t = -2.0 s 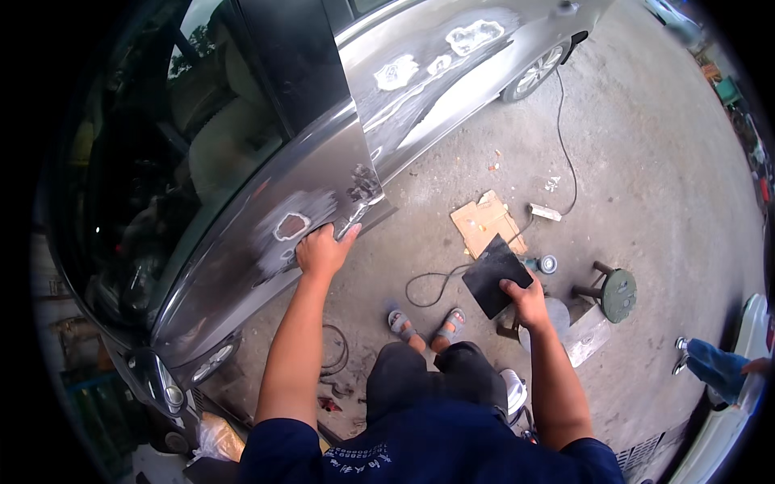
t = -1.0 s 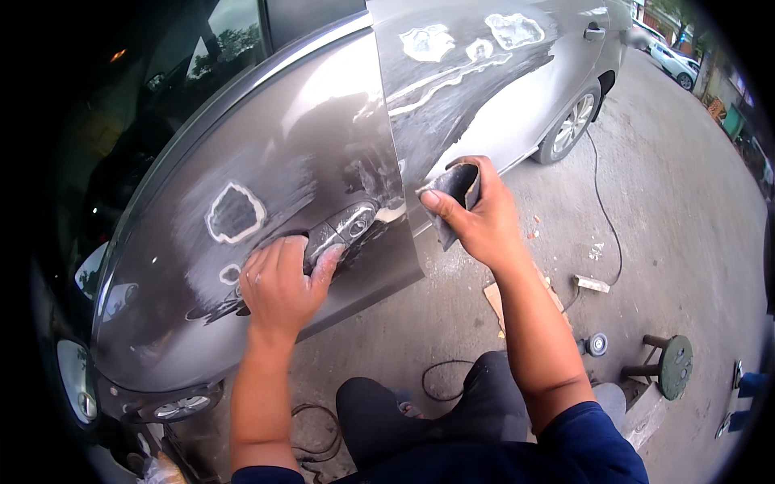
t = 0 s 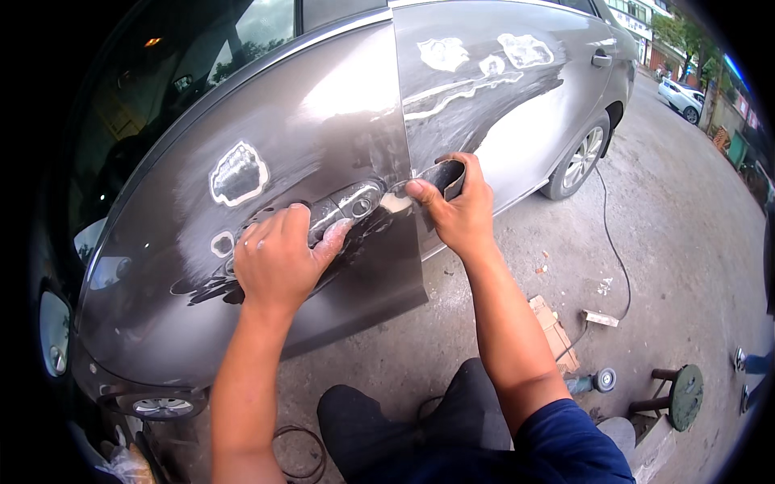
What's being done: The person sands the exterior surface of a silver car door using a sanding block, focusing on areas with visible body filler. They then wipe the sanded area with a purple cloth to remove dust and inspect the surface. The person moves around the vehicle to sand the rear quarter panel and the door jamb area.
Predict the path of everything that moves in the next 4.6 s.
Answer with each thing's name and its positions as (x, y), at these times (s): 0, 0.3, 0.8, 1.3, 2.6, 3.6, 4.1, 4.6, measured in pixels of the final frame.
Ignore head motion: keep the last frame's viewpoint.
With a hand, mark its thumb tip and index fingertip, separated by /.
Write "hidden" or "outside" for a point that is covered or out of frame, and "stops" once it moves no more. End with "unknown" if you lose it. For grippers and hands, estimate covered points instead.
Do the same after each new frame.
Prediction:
dark sandpaper sheet: (441, 180) (432, 189) (428, 186) (433, 203) (423, 227) (400, 234) (397, 240) (396, 242)
left hand: (340, 226)/(301, 232) (339, 225)/(300, 229) (338, 226)/(300, 226) (341, 224)/(302, 227) (331, 205)/(290, 223) stops
right hand: (405, 185)/(441, 166) (401, 195)/(438, 172) (393, 199)/(431, 172) (400, 209)/(435, 190) (379, 241)/(382, 207) (352, 237)/(355, 204) (344, 245)/(348, 214) (341, 250)/(340, 218)

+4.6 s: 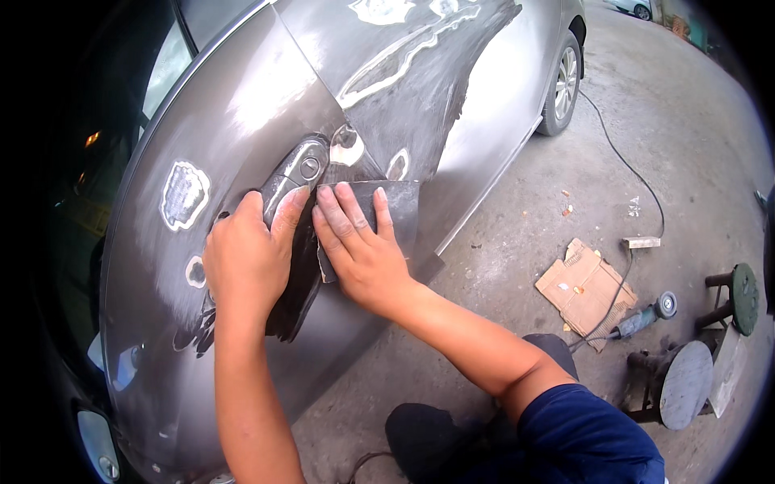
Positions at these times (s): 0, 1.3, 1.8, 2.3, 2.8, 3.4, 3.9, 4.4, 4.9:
dark sandpaper sheet: (395, 215) (419, 191) (408, 178) (415, 186) (444, 157) (373, 109) (348, 92) (361, 93) (472, 159)
silver-gray front car door: (185, 195) (186, 193) (185, 192) (183, 194) (187, 197) (189, 192) (187, 193) (187, 195) (175, 214)
left hand: (301, 193)/(260, 232) (301, 194)/(258, 231) (302, 193)/(259, 231) (299, 194)/(256, 233) (304, 194)/(262, 235) (307, 192)/(269, 230) (308, 193)/(268, 232) (303, 197)/(268, 233) (307, 189)/(278, 220)
right hand: (337, 246)/(322, 210) (368, 219)/(358, 172) (372, 214)/(357, 168) (379, 216)/(361, 171) (428, 170)/(444, 121) (340, 131)/(375, 95) (318, 127)/(352, 85) (323, 127)/(357, 85) (445, 160)/(463, 137)

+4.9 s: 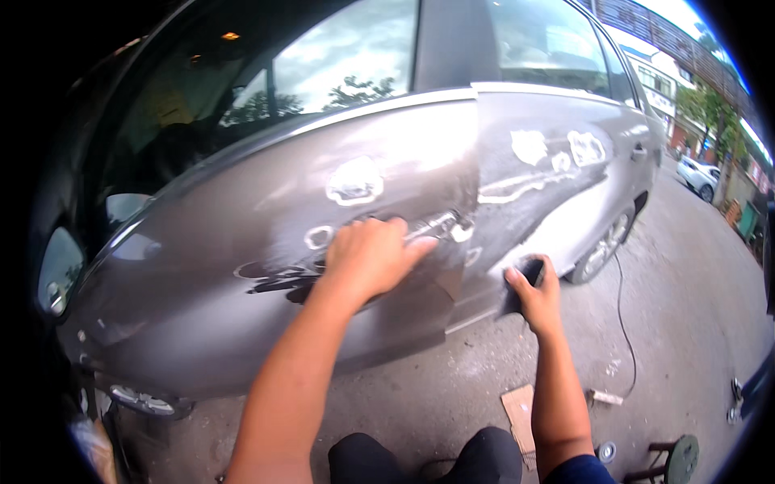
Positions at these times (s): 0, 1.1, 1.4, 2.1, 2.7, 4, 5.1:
dark sandpaper sheet: (523, 281) (461, 298) (509, 294) (480, 218) (478, 215) (464, 207) (471, 213)
silver-gray front car door: (321, 184) (324, 188) (339, 191) (351, 179) (340, 190) (350, 185) (352, 182)
left hand: (430, 243)/(390, 246) (409, 250)/(391, 230) (422, 254)/(390, 246) (420, 241)/(384, 236) (427, 245)/(391, 242) (427, 247)/(388, 245) (424, 245)/(383, 245)
right hand: (508, 273)/(524, 263) (457, 300)/(466, 239) (495, 273)/(519, 260) (468, 226)/(482, 210) (470, 219)/(475, 207) (460, 214)/(461, 200) (460, 219)/(470, 207)

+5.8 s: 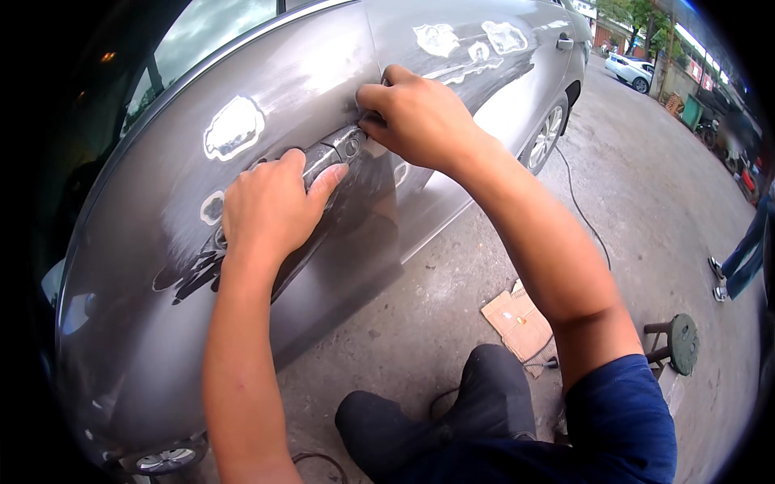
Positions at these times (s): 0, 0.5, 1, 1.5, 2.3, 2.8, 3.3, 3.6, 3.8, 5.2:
dark sandpaper sheet: (374, 117) (365, 91) (390, 132) (373, 116) (386, 114) (395, 202) (411, 155) (408, 157) (410, 180) (398, 179)
right hand: (369, 124)/(373, 109) (368, 120)/(363, 114) (373, 145)/(384, 129) (369, 121)/(374, 106) (374, 122)/(384, 107) (364, 163)/(383, 155) (367, 122)/(387, 104) (374, 128)/(399, 111) (372, 145)/(396, 125) (367, 130)/(394, 115)

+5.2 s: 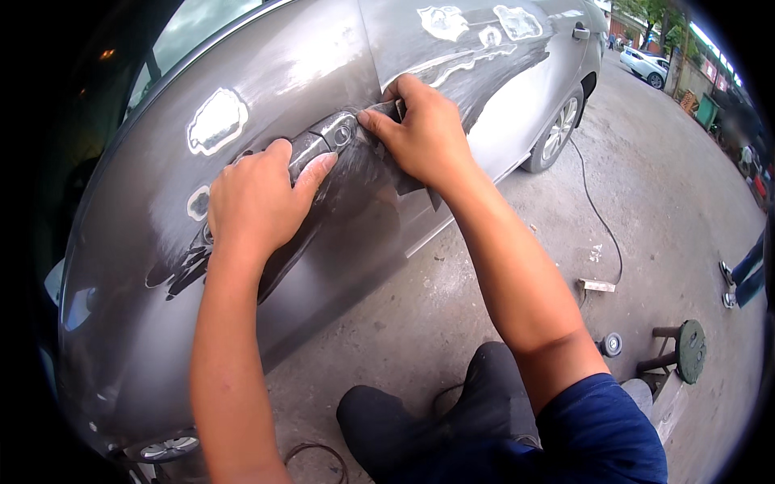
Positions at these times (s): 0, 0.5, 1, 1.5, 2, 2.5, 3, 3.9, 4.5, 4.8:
dark sandpaper sheet: (400, 169) (365, 204) (371, 191) (356, 208) (380, 208) (397, 197) (430, 177) (412, 141) (420, 133) (418, 125)
right hand: (365, 117)/(395, 100) (346, 155)/(372, 147) (366, 136)/(388, 140) (349, 154)/(376, 151) (369, 160)/(396, 157) (380, 160)/(403, 152) (415, 137)/(431, 132) (365, 105)/(398, 84) (370, 102)/(406, 71) (365, 99)/(400, 64)

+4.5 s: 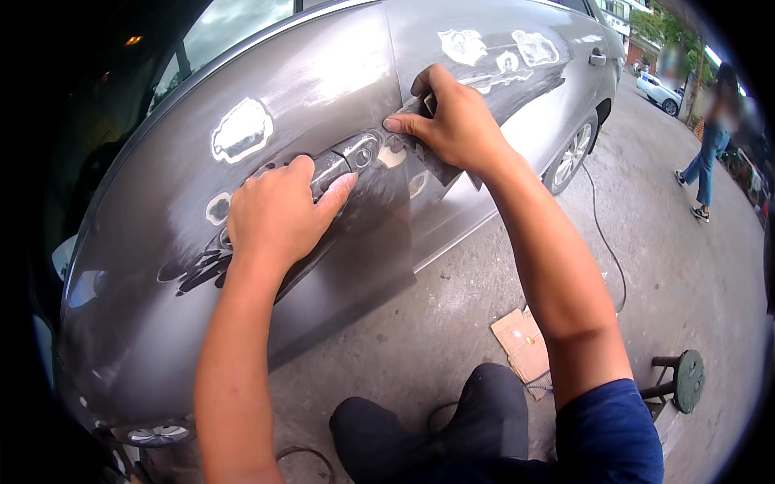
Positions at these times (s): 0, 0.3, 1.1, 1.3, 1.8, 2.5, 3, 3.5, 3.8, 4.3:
dark sandpaper sheet: (434, 157) (432, 149) (433, 154) (432, 155) (427, 164) (423, 166) (418, 181) (474, 290) (501, 346) (596, 406)
silver-gray front car door: (242, 131) (241, 129) (243, 131) (239, 132) (238, 131) (233, 131) (225, 139) (217, 147) (213, 137) (189, 130)
left hand: (342, 182)/(297, 195) (342, 181)/(296, 194) (343, 181)/(297, 194) (342, 180)/(296, 192) (342, 180)/(293, 192) (341, 179)/(291, 192) (333, 180)/(284, 194) (332, 218)/(286, 224) (315, 191)/(278, 195) (311, 366)/(301, 353)
right hand: (387, 124)/(424, 95) (382, 121)/(418, 88) (379, 127)/(409, 92) (380, 129)/(413, 91) (391, 127)/(428, 106) (394, 131)/(424, 114) (392, 146)/(422, 130) (469, 258)/(482, 257) (502, 310)/(511, 312) (603, 363)/(600, 354)

